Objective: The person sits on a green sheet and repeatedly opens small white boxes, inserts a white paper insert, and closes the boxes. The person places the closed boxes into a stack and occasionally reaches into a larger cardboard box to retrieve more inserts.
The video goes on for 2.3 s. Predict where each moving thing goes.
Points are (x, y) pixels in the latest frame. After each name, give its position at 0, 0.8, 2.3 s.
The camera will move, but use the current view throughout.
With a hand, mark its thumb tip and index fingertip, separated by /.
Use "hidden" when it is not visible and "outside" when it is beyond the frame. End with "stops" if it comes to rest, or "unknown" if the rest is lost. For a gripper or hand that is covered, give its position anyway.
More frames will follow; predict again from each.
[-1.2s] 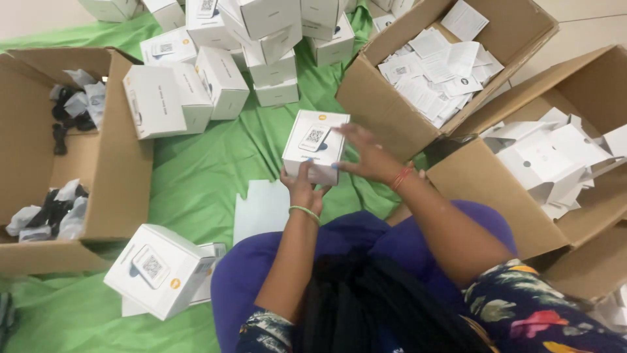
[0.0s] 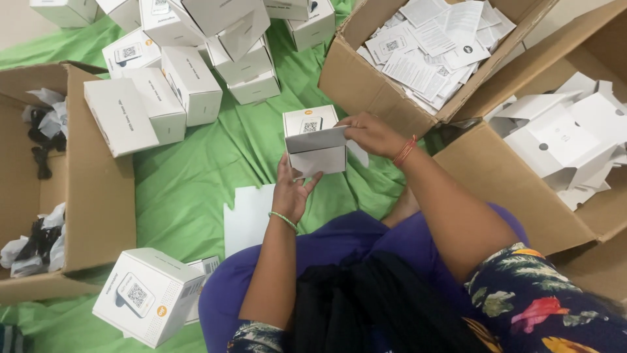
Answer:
small white product box: (315, 143) (313, 142) (324, 152)
left hand: (291, 163)/(292, 149) (319, 167)/(278, 139) (291, 148)/(292, 139)
right hand: (345, 133)/(338, 134) (342, 112)/(341, 93) (329, 191)/(311, 165)

